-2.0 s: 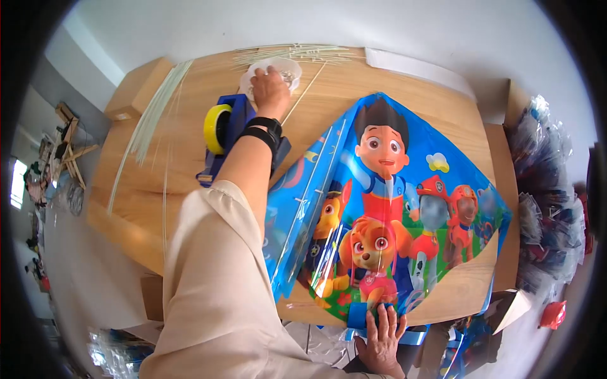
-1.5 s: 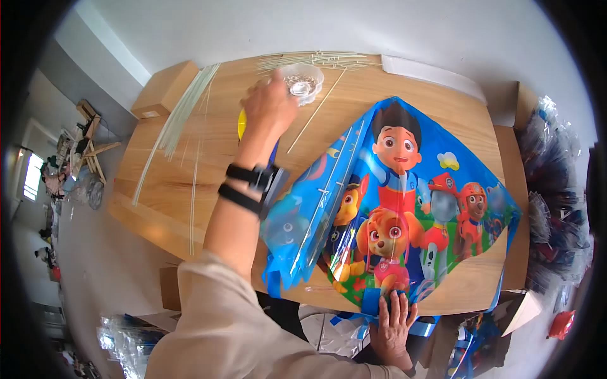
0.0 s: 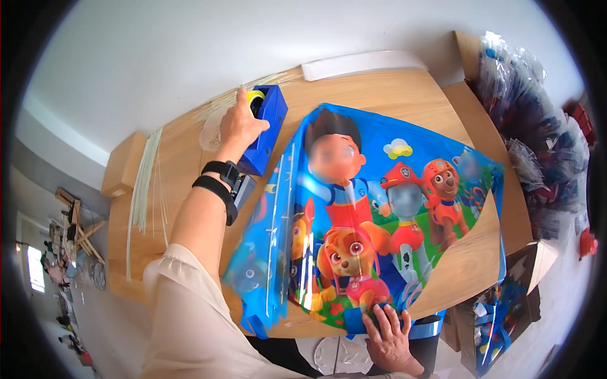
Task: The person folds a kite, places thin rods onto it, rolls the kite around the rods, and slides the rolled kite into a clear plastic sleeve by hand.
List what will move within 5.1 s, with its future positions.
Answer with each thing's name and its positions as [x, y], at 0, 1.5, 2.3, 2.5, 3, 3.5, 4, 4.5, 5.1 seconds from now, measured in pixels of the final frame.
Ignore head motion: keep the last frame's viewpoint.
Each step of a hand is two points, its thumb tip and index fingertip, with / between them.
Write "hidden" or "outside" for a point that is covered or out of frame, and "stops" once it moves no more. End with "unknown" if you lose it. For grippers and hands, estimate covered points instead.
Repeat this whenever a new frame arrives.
blue tape dispenser with yellow tape: [263, 128] [198, 183] [194, 186] stops
blue cartoon-print kite: [365, 210] [361, 214] [428, 263] outside outside outside hidden hidden [573, 226]
left hand: [263, 125]/[241, 90] [198, 181]/[168, 156] [270, 279]/[253, 260] [296, 322]/[286, 300] outside outside [356, 344]/[355, 344] [358, 323]/[357, 325] [297, 245]/[269, 227]
right hand: [372, 341]/[365, 319] [354, 230]/[364, 227] [446, 243]/[451, 244] [408, 366]/[415, 367] outside outside unknown

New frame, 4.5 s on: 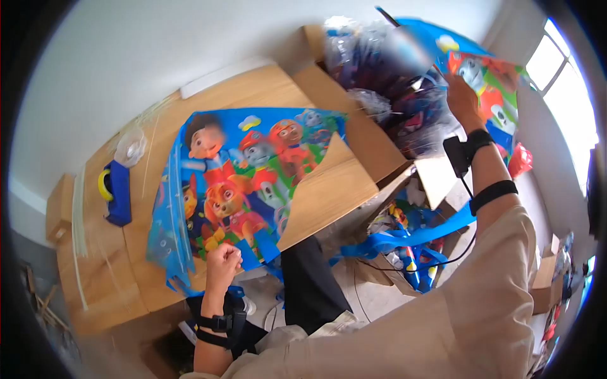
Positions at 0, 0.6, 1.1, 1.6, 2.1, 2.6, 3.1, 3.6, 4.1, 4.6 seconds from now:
blue cartoon-print kite: [479, 85] [416, 116] [413, 227] stops
blue cartoon-print kite: [237, 178] [237, 178] [232, 183] [223, 198] [230, 199] [349, 110] [489, 39] [446, 107] [410, 154] [410, 154]
blue cartoon-print kite: hidden hidden hidden [174, 286] [172, 284] [216, 213] [236, 207] [236, 206] [221, 209] [219, 262]
left hand: [238, 250]/[240, 254] [185, 209]/[164, 199] [183, 233]/[178, 232] [170, 264]/[173, 258] [163, 277]/[167, 274] [171, 266]/[176, 266] [182, 259]/[182, 266] [165, 270]/[163, 270] [133, 274]/[130, 276] [129, 289]/[111, 265]
right hand: [453, 84]/[446, 76] [384, 118]/[389, 107] [226, 200]/[235, 192] [225, 186]/[236, 182] [209, 168]/[211, 170] [412, 69]/[408, 63] [510, 40]/[508, 34] [429, 101]/[431, 95] [255, 177]/[258, 150] [209, 259]/[213, 254]

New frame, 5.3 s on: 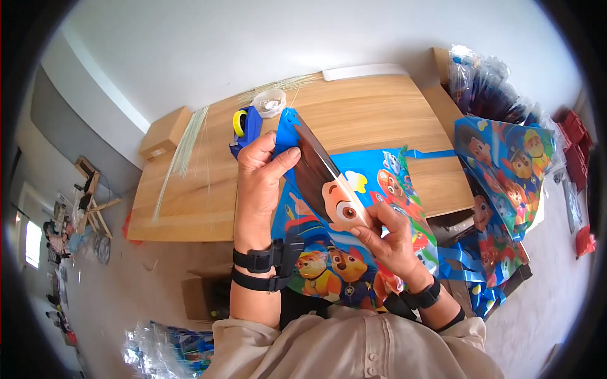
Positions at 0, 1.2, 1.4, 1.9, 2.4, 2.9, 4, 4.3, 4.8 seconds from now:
blue cartoon-print kite: [351, 223] [339, 241] [338, 248] [345, 209] [357, 211] [387, 216] [374, 199] [388, 206] [332, 18]
left hand: [299, 150]/[296, 145] [322, 181]/[315, 162] [318, 178]/[310, 173] [184, 85]/[182, 82] [176, 85]/[183, 85] [354, 188]/[367, 179] [317, 134]/[317, 129] [335, 138]/[329, 138] outside
right hand: [351, 231]/[364, 224] [332, 203]/[333, 200] [328, 206]/[330, 199] [383, 222]/[389, 207] [386, 221]/[395, 222] [377, 203]/[394, 209] [470, 228]/[498, 187] [486, 268]/[429, 270] [572, 241]/[577, 238]

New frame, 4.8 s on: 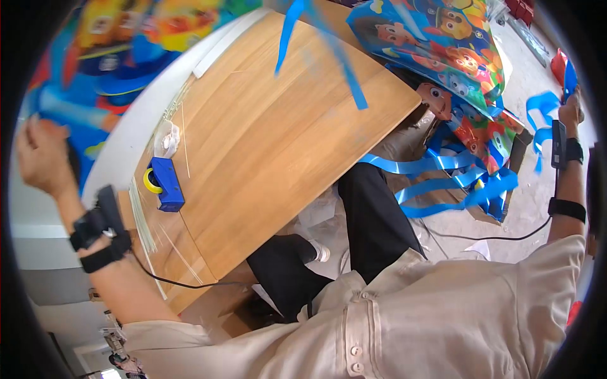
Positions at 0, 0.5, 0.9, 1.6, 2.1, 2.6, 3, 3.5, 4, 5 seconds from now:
blue cartoon-print kite: [109, 62] [257, 132] [256, 147] [259, 147] [260, 146] [263, 143] [265, 141] [269, 128] [261, 115] [263, 134]
left hand: [40, 119]/[36, 120] [262, 179]/[262, 181] [269, 198]/[269, 195] [214, 172]/[213, 176] [214, 166]/[211, 172] [214, 165]/[212, 171] [212, 164]/[209, 170] [376, 104]/[359, 78] [365, 107]/[361, 99] [342, 110]/[325, 109]
right hand: [563, 87]/[567, 82] [532, 77]/[541, 83] [316, 167]/[305, 138] [308, 183]/[298, 151] [308, 182]/[296, 149] [300, 181]/[291, 145] [329, 157]/[332, 120] [334, 153]/[335, 118] [331, 154]/[337, 120] [328, 156]/[337, 120]

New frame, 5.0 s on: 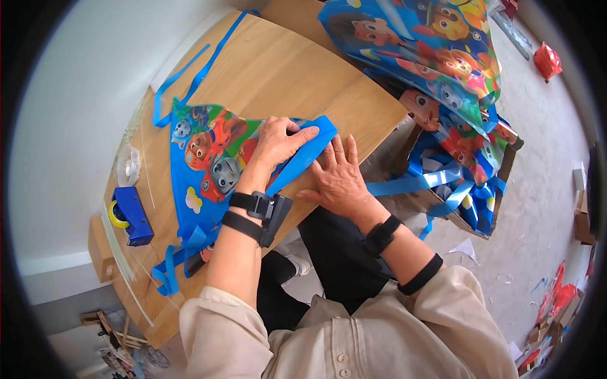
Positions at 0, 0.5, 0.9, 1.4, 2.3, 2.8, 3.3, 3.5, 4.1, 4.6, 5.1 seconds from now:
blue cartoon-print kite: [223, 171] [229, 173] [229, 176] [231, 175] [237, 151] [225, 158] [228, 172] [228, 173] [222, 178] [220, 182] [217, 186]
left hand: [314, 133]/[294, 130] [315, 169]/[296, 177] [315, 185]/[297, 187] [293, 212]/[294, 200] [209, 193]/[211, 167] [310, 131]/[304, 136] [310, 156]/[297, 169] [292, 174]/[284, 178] [233, 222]/[229, 222] [211, 245]/[208, 251] [209, 247]/[206, 250]
right hand: [300, 191]/[308, 148] [308, 189]/[306, 149] [307, 185]/[303, 145] [303, 184]/[305, 142] [295, 194]/[309, 146] [298, 194]/[305, 145] [300, 196]/[308, 149] [301, 194]/[310, 149] [299, 173]/[303, 131] [301, 174]/[301, 132] [232, 270]/[216, 241]

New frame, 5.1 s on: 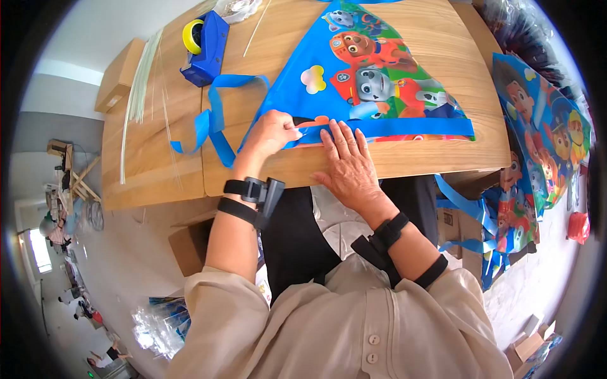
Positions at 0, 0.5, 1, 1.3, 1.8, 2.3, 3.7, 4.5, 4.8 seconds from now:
blue cartoon-print kite: [372, 87] [391, 88] [378, 88] [376, 87] [378, 87] [380, 86] [404, 91] [392, 84] [384, 87]
left hand: [296, 133]/[287, 135] [386, 76]/[373, 82] [316, 106]/[320, 99] [314, 137]/[324, 126] [323, 138]/[327, 128] [326, 132]/[317, 134] [482, 136]/[478, 115] [402, 105]/[399, 101] [367, 110]/[361, 106]
right hand: [314, 174]/[326, 133] [317, 174]/[329, 133] [318, 177]/[329, 142] [316, 178]/[330, 149] [320, 166]/[337, 132] [437, 101]/[429, 92] [466, 124]/[468, 113] [456, 125]/[463, 104] [458, 122]/[459, 104]

